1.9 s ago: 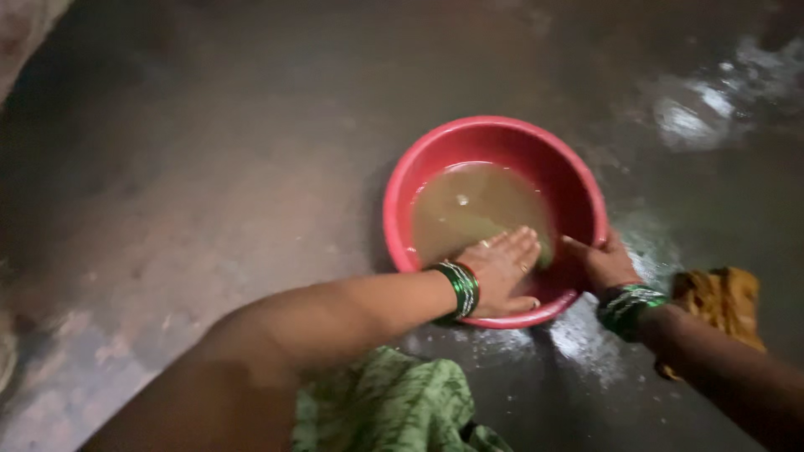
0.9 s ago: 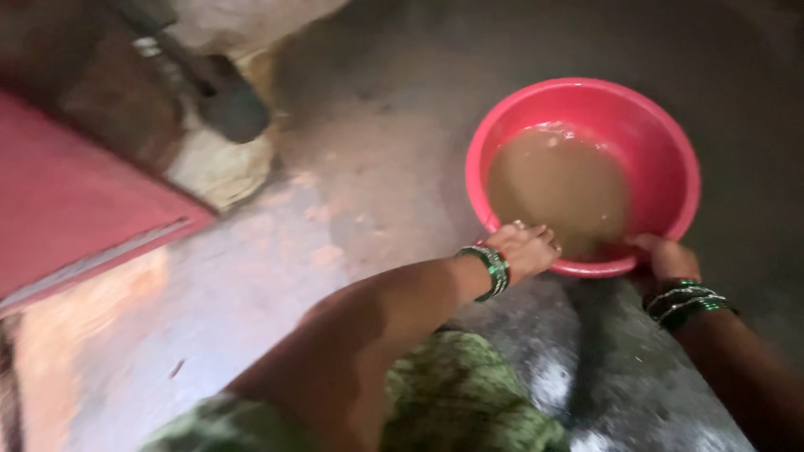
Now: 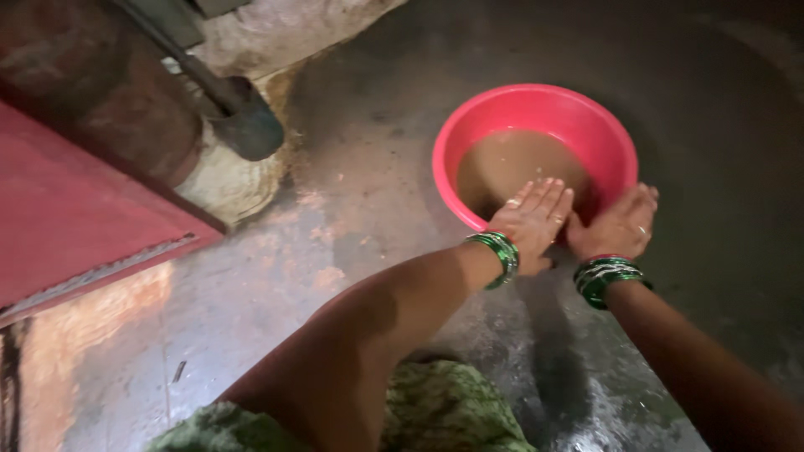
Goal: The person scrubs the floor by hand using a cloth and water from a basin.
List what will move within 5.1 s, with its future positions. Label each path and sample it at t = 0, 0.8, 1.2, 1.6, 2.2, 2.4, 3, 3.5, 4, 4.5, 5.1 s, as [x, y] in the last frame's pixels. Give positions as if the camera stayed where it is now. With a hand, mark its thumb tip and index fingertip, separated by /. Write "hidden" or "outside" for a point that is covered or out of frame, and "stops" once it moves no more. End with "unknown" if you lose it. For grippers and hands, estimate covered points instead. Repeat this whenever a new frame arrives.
yellow-orange cloth: outside outside outside outside outside outside outside outside outside outside [731, 203]
left hand: [547, 263]/[565, 189] [794, 441]/outside outside outside outside outside outside outside [788, 259]/[803, 231] [801, 355]/outside [705, 205]/[713, 175]
right hand: [574, 212]/[644, 189] outside outside outside outside outside outside outside outside outside [779, 323]/outside

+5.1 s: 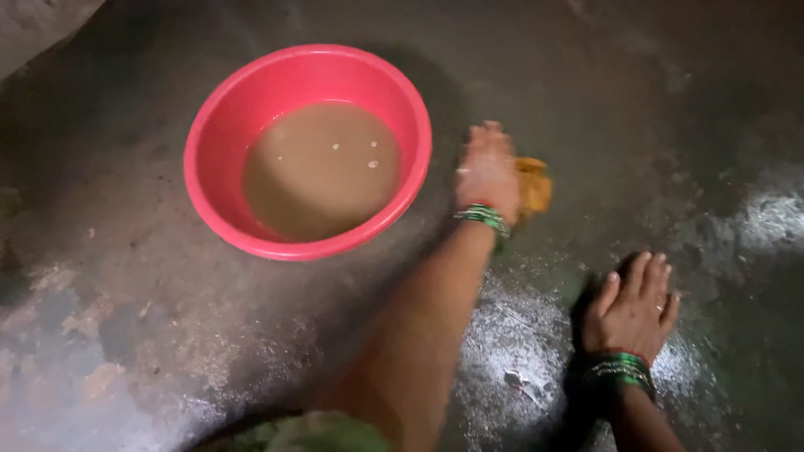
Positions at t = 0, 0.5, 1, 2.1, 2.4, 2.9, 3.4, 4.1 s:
yellow-orange cloth: [521, 186] [627, 241] [747, 303] [700, 285] [552, 248] [463, 198] [529, 320] [555, 286]
left hand: [510, 163]/[503, 127] [629, 303]/[645, 268] [750, 281]/[775, 249] [710, 275]/[735, 244] [596, 285]/[616, 250] [458, 169]/[439, 138] [528, 291]/[523, 253] [565, 286]/[554, 235]
right hand: [615, 273]/[648, 248] [670, 287]/[702, 266] [700, 363]/[747, 350] [656, 316]/[716, 307] [578, 275]/[599, 233] [543, 242]/[570, 215] [547, 267]/[578, 235] [590, 274]/[621, 248]

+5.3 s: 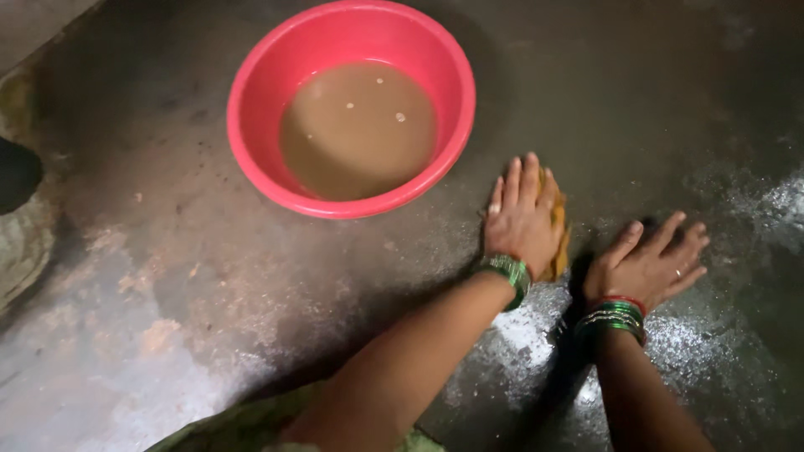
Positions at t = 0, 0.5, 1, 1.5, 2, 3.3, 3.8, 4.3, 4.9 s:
yellow-orange cloth: [548, 226] [617, 197] [521, 137] [637, 252] [635, 222] [770, 418] [789, 430] [686, 418] [657, 432]
left hand: [559, 212]/[545, 168] [624, 212]/[639, 179] [514, 111]/[501, 78] [625, 276]/[656, 261] [648, 226]/[657, 187] [770, 421]/outside [777, 387]/[792, 320] [684, 384]/[698, 315] [662, 396]/[686, 326]
right hand: [639, 224]/[682, 214] [606, 239]/[638, 217] [643, 229]/[686, 237] [689, 245]/[731, 242] [710, 263]/[752, 258] [709, 362]/[789, 369] [720, 364]/outside [636, 389]/[680, 368] [624, 393]/[685, 383]

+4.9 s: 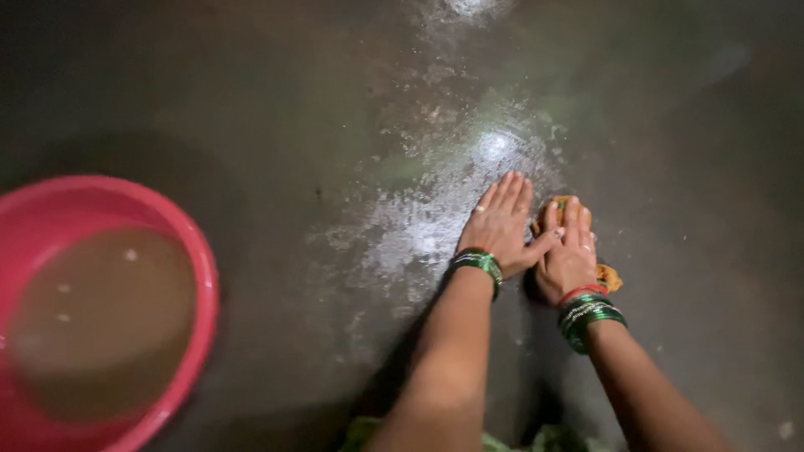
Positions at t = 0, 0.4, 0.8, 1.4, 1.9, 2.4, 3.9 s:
yellow-orange cloth: [572, 245] [557, 263] [558, 262] [568, 262] [597, 279] [664, 314] [611, 253]
left hand: [554, 231]/[522, 176] [544, 236]/[512, 184] [552, 233]/[514, 186] [557, 252]/[521, 192] [576, 272]/[550, 206] [588, 275]/[556, 207] [649, 318]/[617, 245]
right hand: [537, 244]/[554, 203] [516, 273]/[522, 220] [524, 274]/[527, 227] [515, 257]/[536, 206] [539, 277]/[556, 228] [633, 314]/[684, 304] [580, 277]/[586, 235]

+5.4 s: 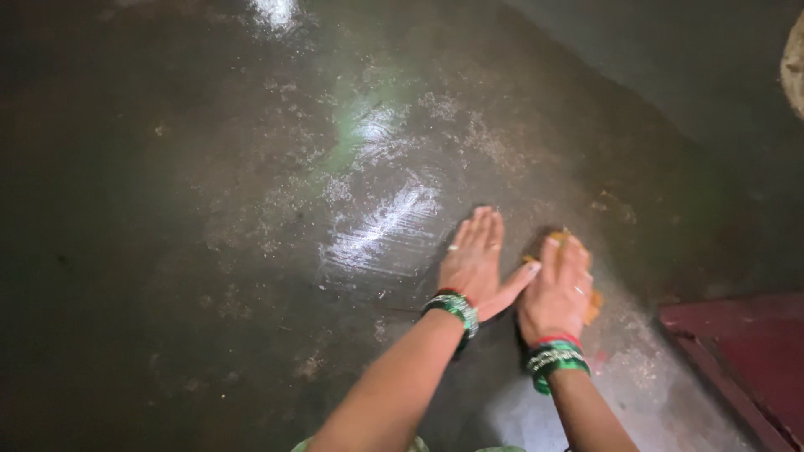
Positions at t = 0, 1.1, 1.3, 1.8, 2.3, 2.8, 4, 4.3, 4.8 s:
yellow-orange cloth: [562, 274] [564, 267] [564, 268] [616, 344] [569, 341] [517, 338] [445, 190] [491, 186] [410, 137]
left hand: [535, 265]/[492, 209] [573, 316]/[546, 244] [568, 320]/[541, 246] [576, 325]/[551, 252] [583, 350]/[558, 272] [492, 321]/[477, 260] [436, 145]/[411, 112] [434, 160]/[418, 117] [402, 132]/[364, 85]
right hand: [526, 275]/[546, 240] [535, 293]/[554, 254] [533, 295]/[555, 256] [613, 353]/[631, 344] [651, 400]/[688, 401] [483, 346]/[503, 306] [408, 220]/[406, 190] [483, 217]/[487, 177] [379, 168]/[371, 123]

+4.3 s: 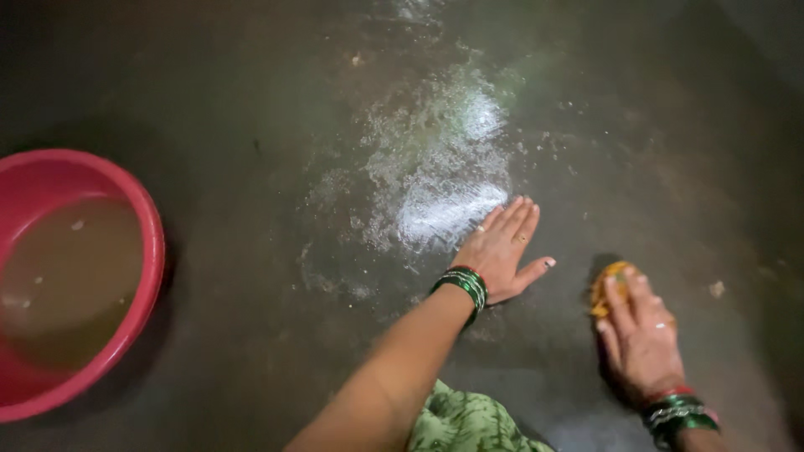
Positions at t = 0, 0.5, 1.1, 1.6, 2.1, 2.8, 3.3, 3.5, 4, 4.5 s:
yellow-orange cloth: [616, 289] [518, 222] [598, 243] [535, 211] [593, 218] [412, 363] [397, 374] [398, 373] [387, 352] [388, 344]
left hand: [547, 262]/[531, 206] [513, 230]/[473, 176] [519, 224]/[488, 173] [505, 283]/[480, 211] [508, 286]/[485, 213] [391, 436]/[360, 366] [379, 439]/[347, 372] [375, 441]/[344, 370] [359, 437]/[327, 366] [356, 428]/[323, 359]
right hand: [601, 323]/[611, 277] [479, 252]/[475, 205] [590, 278]/[594, 233] [539, 239]/[531, 201] [588, 246]/[592, 204] [379, 378]/[381, 338] [363, 391]/[364, 346] [365, 390]/[365, 343] [361, 383]/[360, 335] [361, 375]/[361, 326]

